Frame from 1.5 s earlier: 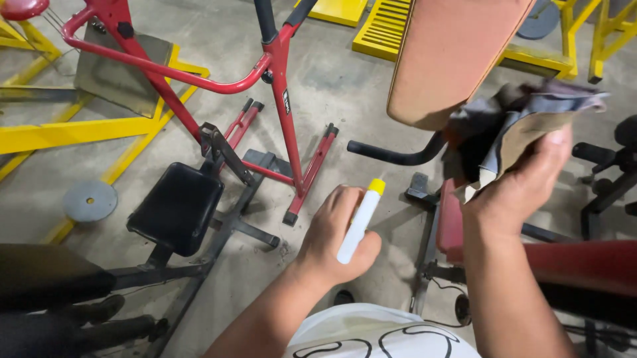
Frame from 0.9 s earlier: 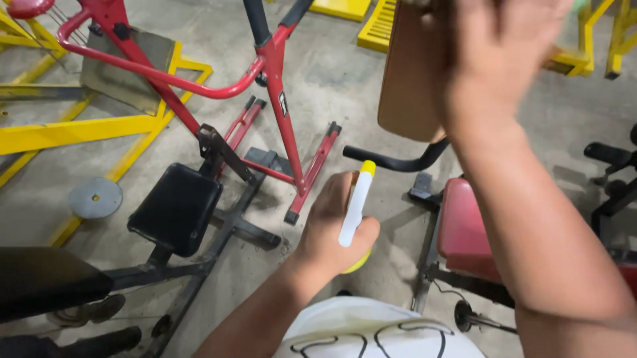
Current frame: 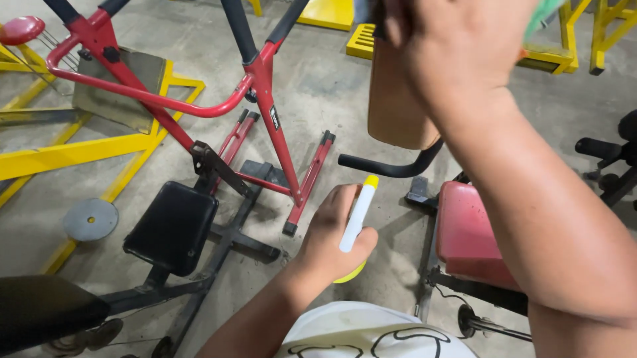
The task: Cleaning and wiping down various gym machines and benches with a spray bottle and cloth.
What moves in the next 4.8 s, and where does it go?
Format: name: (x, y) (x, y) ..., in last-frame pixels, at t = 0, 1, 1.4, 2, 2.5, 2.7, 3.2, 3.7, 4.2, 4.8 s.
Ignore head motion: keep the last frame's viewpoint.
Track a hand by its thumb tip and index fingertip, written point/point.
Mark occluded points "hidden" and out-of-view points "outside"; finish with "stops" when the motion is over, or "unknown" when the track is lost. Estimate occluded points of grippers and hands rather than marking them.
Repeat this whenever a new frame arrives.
yellow spray bottle with white trigger head: (354, 231) (352, 232) (349, 237) (331, 245) (277, 251) (257, 256) (204, 246) (178, 236) (187, 192) (231, 164)
multicolored patchwork cleaning cloth: (453, 12) (466, 106) (404, 122) (379, 177) (318, 205) (302, 209) (225, 208) (190, 192) (230, 103) (261, 109)
left hand: (364, 227)/(364, 190) (364, 227)/(362, 193) (361, 232)/(359, 196) (342, 241)/(340, 207) (286, 243)/(275, 215) (267, 247)/(257, 214) (210, 232)/(197, 208) (186, 224)/(169, 202) (192, 179)/(175, 157) (236, 152)/(222, 132)
right hand: (412, 25)/(409, 0) (449, 122)/(479, 96) (387, 141)/(384, 130) (383, 196)/(374, 174) (315, 193)/(312, 176) (296, 195)/(291, 182) (219, 197)/(212, 186) (179, 178)/(169, 173) (237, 105)/(218, 74) (255, 133)/(234, 118)

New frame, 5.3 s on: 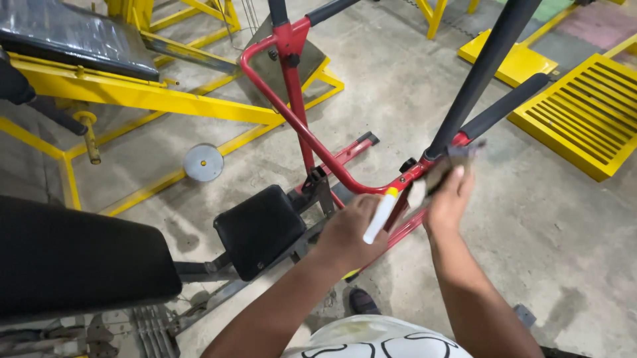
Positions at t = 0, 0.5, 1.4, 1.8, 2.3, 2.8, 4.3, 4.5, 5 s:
yellow spray bottle with white trigger head: (368, 237) (364, 227) (310, 235) (296, 227) (287, 224) (278, 218) (266, 167) (260, 164) (261, 162)
multicolored patchwork cleaning cloth: (443, 171) (427, 172) (336, 162) (359, 172) (363, 172) (326, 150) (278, 117) (273, 103) (273, 96)
left hand: (384, 232)/(380, 197) (380, 220)/(379, 194) (323, 220)/(317, 199) (307, 212)/(301, 188) (297, 209)/(293, 190) (286, 201)/(283, 178) (274, 156)/(268, 142) (269, 152)/(267, 139) (269, 150)/(263, 137)
right hand: (458, 170)/(456, 160) (436, 171)/(444, 161) (324, 175)/(311, 159) (355, 181)/(333, 152) (353, 180)/(330, 160) (323, 161)/(308, 133) (276, 144)/(273, 108) (281, 116)/(268, 98) (269, 105)/(270, 86)

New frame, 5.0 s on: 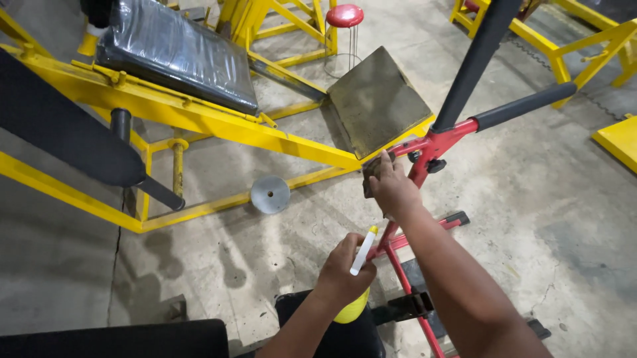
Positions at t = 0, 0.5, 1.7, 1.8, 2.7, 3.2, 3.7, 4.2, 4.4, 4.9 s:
yellow spray bottle with white trigger head: (355, 276) (362, 287) (369, 328) (369, 331) (364, 335) (358, 322) (344, 300) (329, 270) (324, 264) (322, 259)
multicolored patchwork cleaning cloth: (377, 173) (378, 185) (415, 283) (415, 284) (387, 242) (398, 254) (379, 215) (359, 171) (356, 159) (364, 160)
left hand: (369, 263)/(365, 242) (377, 274)/(373, 254) (388, 317)/(380, 292) (389, 320)/(379, 292) (379, 324)/(374, 293) (373, 308)/(363, 286) (358, 286)/(352, 262) (342, 262)/(340, 239) (336, 256)/(337, 232) (334, 253)/(334, 230)
right hand: (370, 182)/(377, 161) (373, 203)/(387, 172) (425, 327)/(409, 279) (426, 328)/(409, 278) (391, 274)/(389, 228) (404, 287)/(398, 245) (388, 243)/(379, 208) (367, 190)/(358, 158) (355, 175)/(357, 163) (356, 156)/(378, 133)

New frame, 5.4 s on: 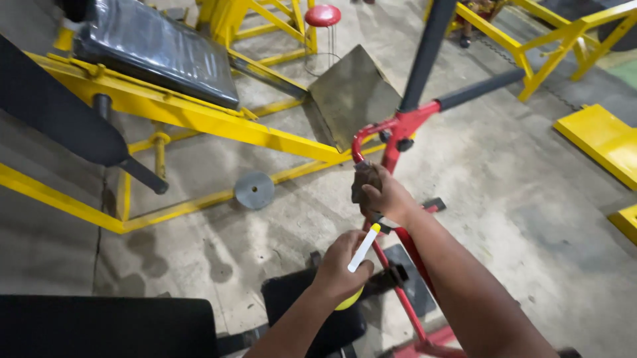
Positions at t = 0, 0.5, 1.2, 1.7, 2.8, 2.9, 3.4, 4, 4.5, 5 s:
yellow spray bottle with white trigger head: (353, 268) (388, 301) (403, 320) (409, 330) outside outside outside outside outside hidden
multicolored patchwork cleaning cloth: (366, 189) (393, 230) (430, 285) (453, 325) (421, 341) (404, 351) outside outside outside outside
left hand: (367, 263)/(368, 238) (405, 295)/(399, 267) (424, 316)/(419, 288) (428, 330)/(426, 300) outside/(383, 331) outside/(361, 334) outside outside outside unknown
right hand: (365, 189)/(375, 163) (389, 243)/(393, 206) (427, 298)/(436, 255) (455, 354)/(447, 305) (429, 334)/(428, 289) (411, 339)/(408, 295) outside/(352, 343) outside outside outside

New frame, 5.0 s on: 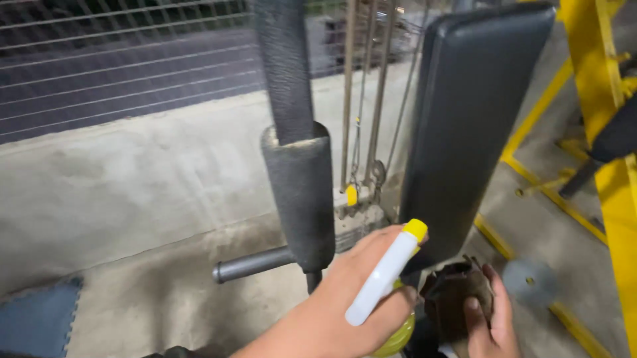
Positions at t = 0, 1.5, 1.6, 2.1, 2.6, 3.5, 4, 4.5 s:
yellow spray bottle with white trigger head: (386, 296) (276, 90) (293, 83) (267, 104) (188, 133) (233, 176) (245, 180) (249, 196)
multicolored patchwork cleaning cloth: (456, 303) (401, 248) (415, 248) outside outside outside (377, 15) outside
left hand: (407, 297)/(417, 236) (305, 22)/(314, 6) (333, 12)/outside (297, 35)/(312, 18) (202, 97)/(217, 58) (246, 160)/(260, 129) (253, 167)/(263, 133) (261, 185)/(270, 152)
right hand: (473, 299)/(487, 269) (402, 260)/(428, 226) (417, 253)/(444, 222) outside (271, 3)/outside unknown

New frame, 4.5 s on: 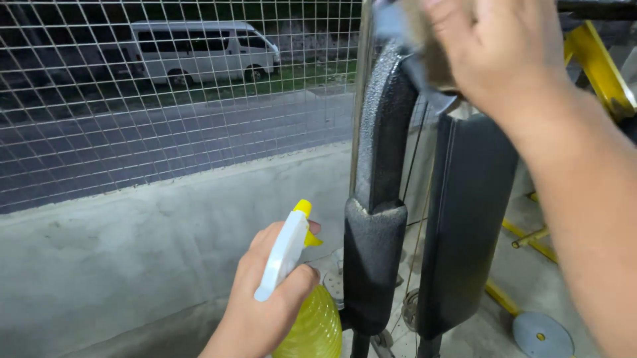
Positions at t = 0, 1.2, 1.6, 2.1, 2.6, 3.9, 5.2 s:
yellow spray bottle with white trigger head: (297, 288) (329, 297) (290, 299) (238, 335) outside outside outside
multicolored patchwork cleaning cloth: (428, 50) (506, 68) (344, 150) (344, 242) (287, 350) (399, 351) outside
left hand: (308, 274)/(312, 236) (345, 302)/(353, 245) (303, 294)/(304, 241) (244, 321)/(246, 274) (227, 349)/(226, 314) outside outside
right hand: (423, 38)/(431, 9) (527, 23)/(538, 10) (342, 160)/(337, 122) (305, 328)/(295, 279) (266, 350)/(284, 332) outside outside

